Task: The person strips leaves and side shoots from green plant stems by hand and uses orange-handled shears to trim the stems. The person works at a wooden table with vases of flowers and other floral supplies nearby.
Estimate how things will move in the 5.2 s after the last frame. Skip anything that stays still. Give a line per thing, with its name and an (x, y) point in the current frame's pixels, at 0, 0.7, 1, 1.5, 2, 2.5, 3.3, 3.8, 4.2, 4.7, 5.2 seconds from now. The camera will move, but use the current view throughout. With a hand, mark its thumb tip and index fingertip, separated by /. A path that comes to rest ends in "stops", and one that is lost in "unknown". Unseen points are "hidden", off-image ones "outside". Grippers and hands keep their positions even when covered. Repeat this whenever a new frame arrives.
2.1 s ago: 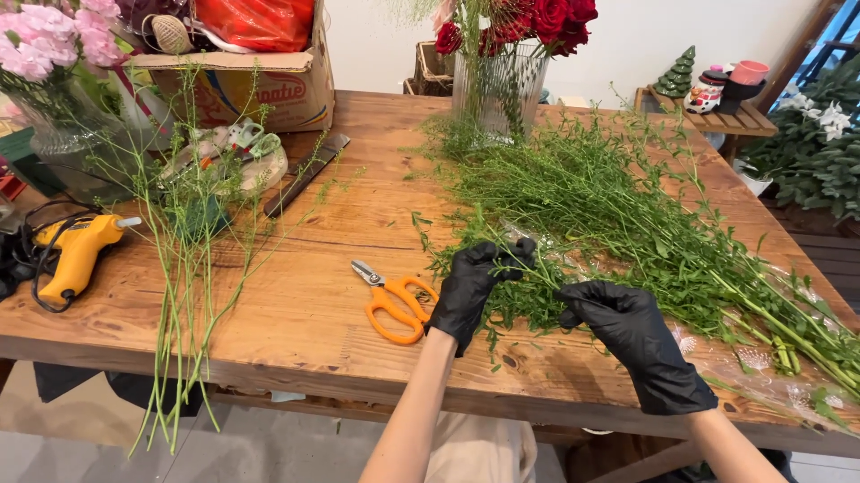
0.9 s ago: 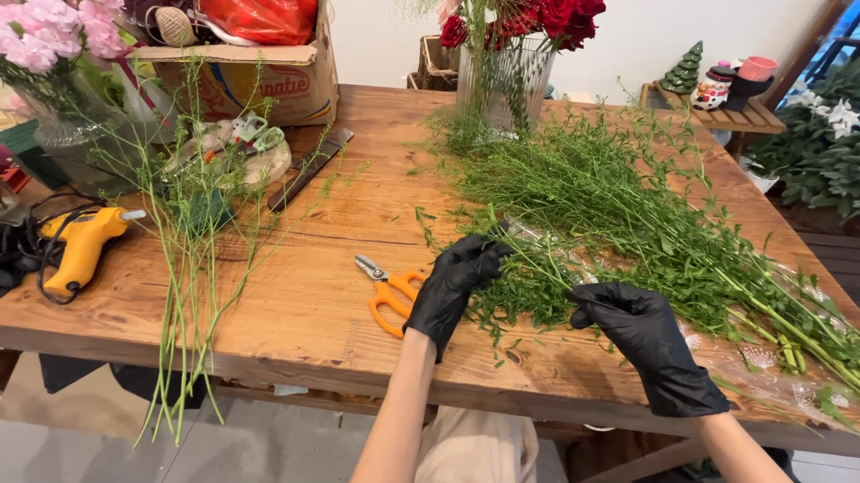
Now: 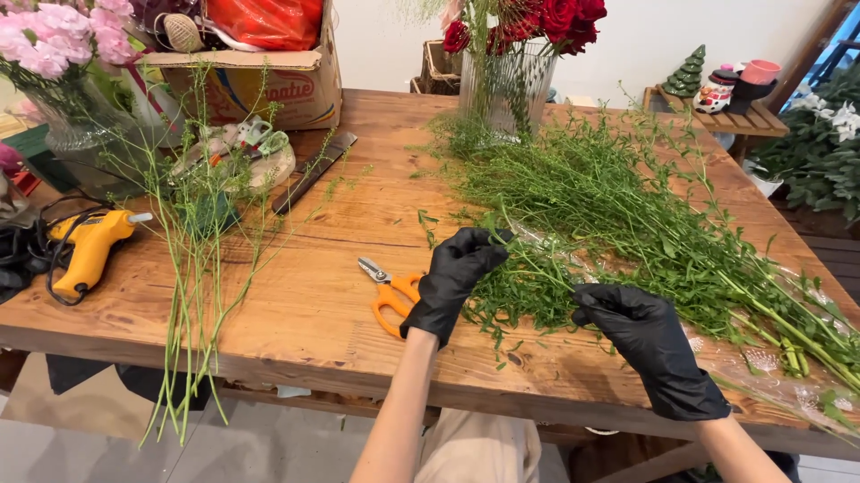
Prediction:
thin green plant stem: (559, 282) (563, 285) (565, 285) (558, 295) (558, 303) (558, 303) (563, 302) (562, 298) (561, 293) stops
left hand: (496, 245)/(492, 236) (485, 232)/(486, 226) (508, 257)/(485, 207) (499, 232)/(489, 234) (516, 281)/(501, 242) (498, 257)/(485, 244) (455, 216)/(448, 213) (485, 242)/(476, 242) (437, 210)/(446, 224) (474, 257)/(484, 256) (492, 259)/(478, 256)
right hand: (576, 306)/(579, 295) (574, 309)/(578, 294) (585, 309)/(590, 293) (581, 319)/(582, 305) (579, 320)/(577, 296) (583, 325)/(578, 303) (598, 322)/(585, 309) (593, 319)/(583, 310) (579, 312)/(574, 284) (600, 309)/(586, 301) (593, 309)/(580, 293)

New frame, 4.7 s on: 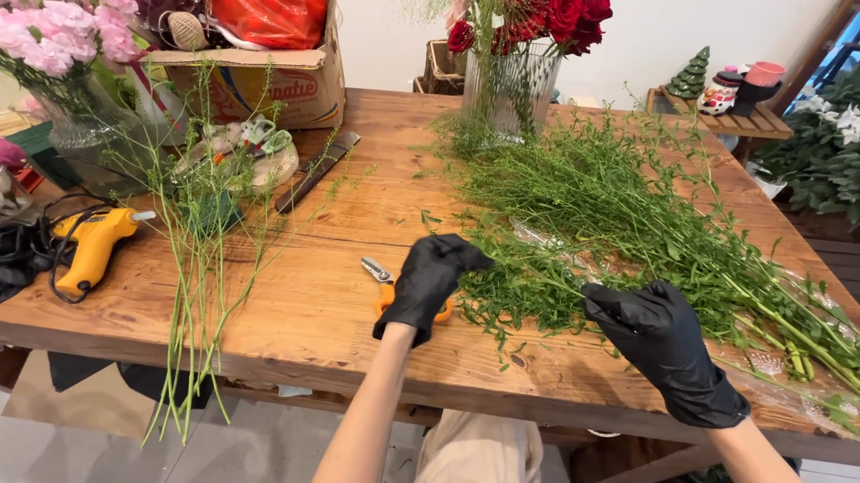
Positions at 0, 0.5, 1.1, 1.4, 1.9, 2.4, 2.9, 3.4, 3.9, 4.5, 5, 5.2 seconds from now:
thin green plant stem: (567, 291) (564, 289) (569, 279) (565, 250) (476, 202) (178, 290) hidden hidden hidden hidden hidden hidden
leafy branching green stem: hidden hidden hidden hidden hidden hidden hidden hidden (670, 250) (675, 196) (676, 155) (622, 173)
left hand: (476, 255)/(486, 255) (494, 258)/(479, 254) (428, 234)/(420, 230) (510, 294)/(515, 266) (438, 252)/(446, 248) (171, 297)/(172, 300) (371, 261)/(355, 235) (385, 269)/(373, 243) (387, 268)/(375, 242) (389, 270)/(376, 244) (388, 252)/(374, 228) (491, 240)/(488, 225)
right hand: (602, 308)/(587, 299) (594, 308)/(581, 292) (588, 299)/(590, 289) (578, 269)/(575, 258) (507, 197)/(498, 168) (680, 278)/(676, 266) (712, 293)/(705, 283) (653, 238)/(641, 233) (655, 249)/(650, 239) (695, 196)/(687, 188) (699, 166)/(700, 156) (639, 192)/(651, 173)

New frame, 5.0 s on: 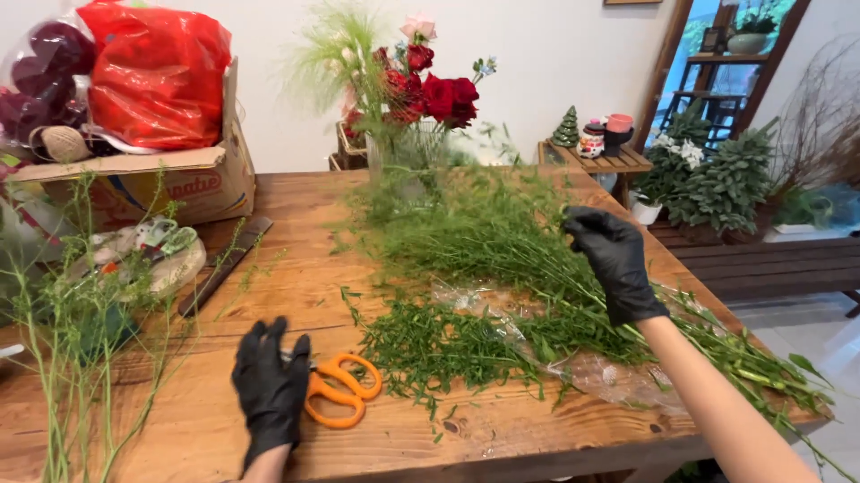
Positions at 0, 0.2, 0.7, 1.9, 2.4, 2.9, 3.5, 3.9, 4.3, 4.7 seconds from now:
leafy branching green stem: (548, 215) (509, 236) (455, 271) (455, 323) (454, 351) (429, 322) (438, 339) (440, 308) (433, 313) (435, 356)
left hand: (309, 342)/(291, 320) (404, 316)/(400, 301) (448, 276)/(446, 281) (446, 309)/(451, 332) (422, 319)/(426, 310) (422, 307)/(418, 307) (406, 286)/(410, 291) (315, 244)/(316, 238) (350, 290)/(346, 272) (316, 298)/(324, 297)
right hand: (568, 222)/(566, 213) (526, 250)/(532, 233) (467, 302)/(480, 268) (480, 335)/(469, 321) (488, 373)/(475, 360) (429, 314)/(423, 293) (457, 347)/(453, 339) (461, 335)/(461, 315) (454, 340)/(452, 323) (470, 373)/(459, 356)

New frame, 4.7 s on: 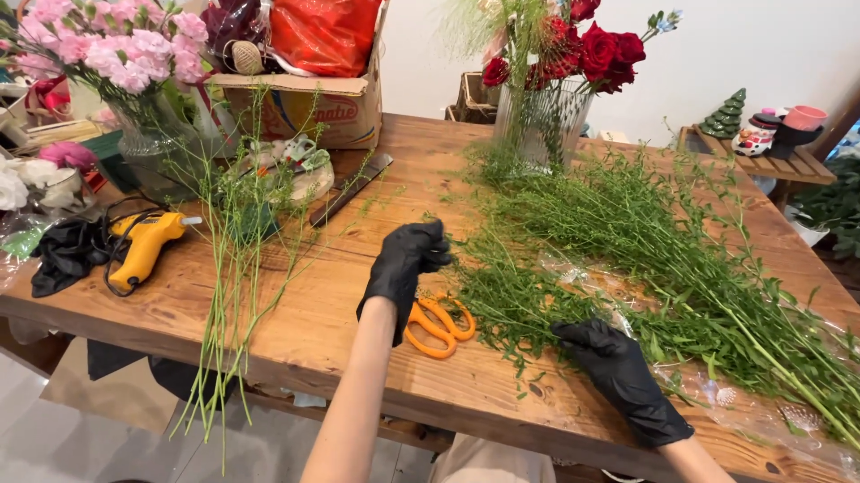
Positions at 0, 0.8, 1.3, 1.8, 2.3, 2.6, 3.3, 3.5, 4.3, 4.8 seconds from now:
leafy branching green stem: (537, 319) (526, 324) (500, 283) (498, 276) (504, 295) (500, 298) (497, 283) (496, 290) (516, 284) (523, 291)
left hand: (439, 234)/(444, 235) (445, 231)/(447, 229) (440, 226)/(435, 221) (442, 237)/(441, 244) (428, 223)/(435, 233) (482, 232)/(475, 223) (488, 229)/(473, 233) (481, 215)/(469, 235) (503, 229)/(515, 251) (497, 246)/(503, 244)
right hand: (566, 347)/(558, 328) (561, 355)/(554, 338) (478, 246)/(466, 235) (452, 254)/(445, 262) (483, 265)/(473, 275) (489, 251)/(472, 267) (480, 247)/(476, 254) (477, 283)/(478, 277) (517, 287)/(507, 286) (534, 297)/(529, 294)

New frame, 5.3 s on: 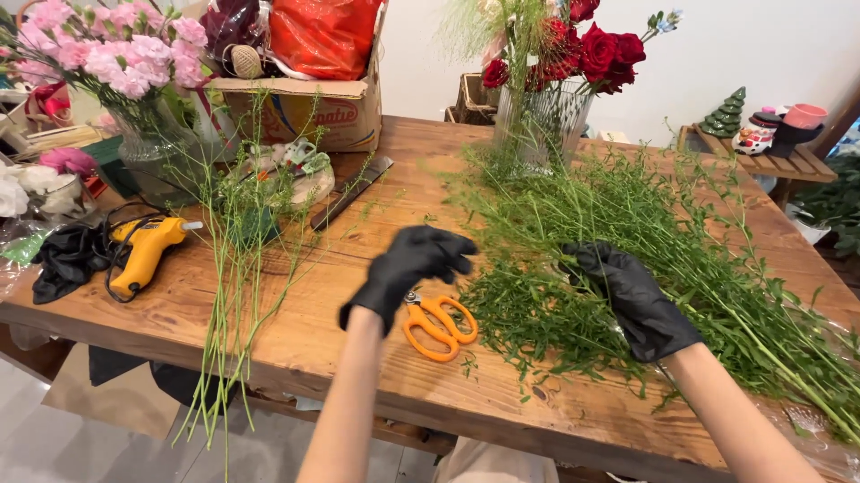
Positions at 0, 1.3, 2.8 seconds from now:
leafy branching green stem: (567, 258) (515, 261) (512, 265)
left hand: (467, 242)/(472, 243) (487, 220)/(486, 214) (462, 219)/(472, 223)
right hand: (573, 264)/(564, 253) (498, 257)/(482, 245) (523, 245)/(508, 235)

